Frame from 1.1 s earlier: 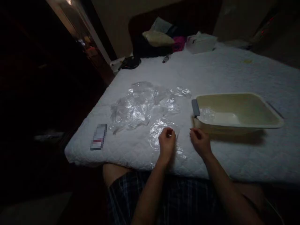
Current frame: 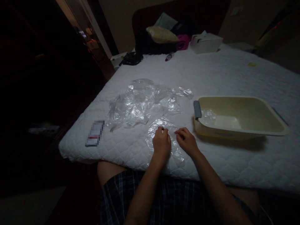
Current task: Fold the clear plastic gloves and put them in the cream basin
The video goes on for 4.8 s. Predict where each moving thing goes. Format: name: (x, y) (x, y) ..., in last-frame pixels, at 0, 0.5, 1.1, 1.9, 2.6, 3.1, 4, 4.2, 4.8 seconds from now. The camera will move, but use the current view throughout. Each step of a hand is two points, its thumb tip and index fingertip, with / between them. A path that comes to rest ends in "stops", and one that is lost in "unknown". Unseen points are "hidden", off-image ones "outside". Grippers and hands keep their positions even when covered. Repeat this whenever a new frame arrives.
clear plastic glove: (171, 142) (171, 144) (159, 140) (155, 141) stops
left hand: (166, 135)/(168, 132) (171, 140)/(172, 141) unknown
right hand: (177, 135)/(175, 133) (176, 135)/(174, 133) (174, 122)/(175, 128) (174, 124)/(170, 123) (172, 127)/(169, 123) (173, 125)/(172, 123) (171, 126)/(171, 127) (172, 125)/(172, 125) (175, 131)/(175, 126)

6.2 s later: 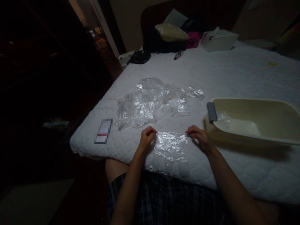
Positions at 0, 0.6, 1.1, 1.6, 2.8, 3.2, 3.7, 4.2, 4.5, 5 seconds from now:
left hand: (154, 134)/(156, 134) (161, 137)/(163, 137) (155, 137)/(154, 142) (157, 130)/(158, 136) (158, 141)/(159, 138) (157, 141)/(159, 139) (159, 143)/(156, 138) (161, 142)/(157, 143) (160, 146)/(160, 147) (158, 142)/(157, 141)
right hand: (191, 133)/(187, 133) (181, 136)/(184, 139) (184, 140)/(187, 148) (183, 137)/(186, 135) (188, 139)/(188, 140) (187, 139)/(185, 139) (184, 139)/(183, 139) (183, 139)/(183, 139) (183, 139)/(182, 139) (189, 132)/(188, 133)

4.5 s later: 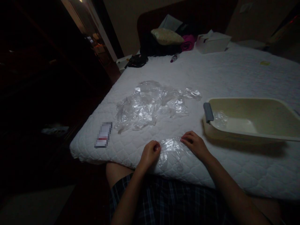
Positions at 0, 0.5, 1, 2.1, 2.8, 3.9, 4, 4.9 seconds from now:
clear plastic glove: (172, 151) (172, 150) (171, 147) (173, 146) (173, 144) (174, 146) (174, 146) (172, 142)
left hand: (159, 148)/(160, 148) (158, 143)/(156, 143) (162, 140)/(162, 144) (162, 147)/(158, 143) (161, 144)/(159, 144) (160, 145)/(159, 145) (160, 146)/(159, 144) (158, 143)/(157, 142)
right hand: (182, 140)/(181, 140) (188, 133)/(186, 134) (182, 136)/(181, 139) (187, 144)/(188, 141) (189, 142)/(187, 140) (188, 143)/(189, 142) (188, 143)/(189, 143) (187, 140)/(186, 139)

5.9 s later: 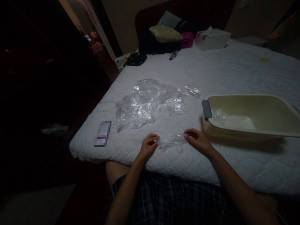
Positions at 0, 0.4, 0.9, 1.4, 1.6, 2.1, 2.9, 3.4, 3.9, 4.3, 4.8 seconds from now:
left hand: (159, 142)/(160, 138) (158, 146)/(163, 146) (154, 146)/(159, 141) (162, 154)/(165, 149) (170, 157)/(174, 150) (163, 159)/(167, 149) (162, 158)/(166, 148) (164, 166)/(169, 156) (167, 169)/(172, 160) (163, 151)/(168, 146) (167, 146)/(170, 140)
right hand: (185, 136)/(185, 133) (187, 138)/(185, 137) (186, 140)/(183, 139) (185, 141)/(182, 140) (185, 141)/(182, 140) (184, 140)/(182, 140) (178, 136)/(177, 137) (171, 126)/(174, 133) (175, 119)/(177, 127) (181, 140)/(179, 137) (182, 144)/(178, 141)

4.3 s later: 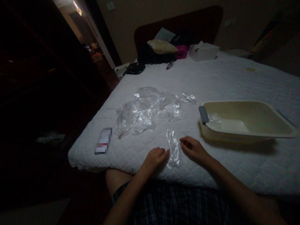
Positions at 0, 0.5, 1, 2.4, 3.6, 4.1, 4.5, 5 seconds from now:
clear plastic glove: (173, 149) (173, 147) (171, 146) (167, 138) (166, 138) (168, 140) (171, 143) (172, 145)
left hand: (164, 156)/(169, 151) (168, 151)/(171, 145) (169, 150)/(170, 147) (167, 141)/(166, 143) (163, 144)/(168, 139) (163, 141)/(165, 138) (167, 140)/(168, 140) (170, 140)/(167, 142)
right hand: (182, 145)/(180, 142) (183, 148)/(179, 146) (179, 151)/(175, 146) (174, 140)/(169, 137) (171, 139)/(169, 136) (175, 141)/(176, 131) (174, 139)/(172, 137) (184, 132)/(174, 136)

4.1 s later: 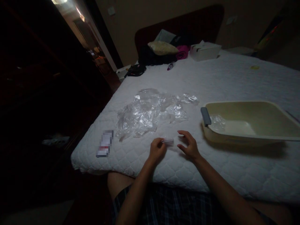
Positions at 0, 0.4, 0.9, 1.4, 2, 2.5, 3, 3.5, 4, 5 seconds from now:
clear plastic glove: (170, 142) (172, 145) (173, 148) (174, 146) (205, 130) (235, 110) (217, 118) (213, 121) stops
left hand: (165, 144)/(167, 141) (168, 143)/(169, 143) (171, 143)/(168, 145) (168, 141)/(169, 142) (160, 138)/(163, 140) stops
right hand: (176, 144)/(178, 133) (175, 142)/(174, 140) (186, 134)/(175, 139) (177, 139)/(175, 140) (210, 122)/(207, 125) (242, 102)/(240, 106) (216, 111)/(218, 114) (215, 115)/(219, 113) (214, 117)/(217, 120) (217, 118)/(214, 116)

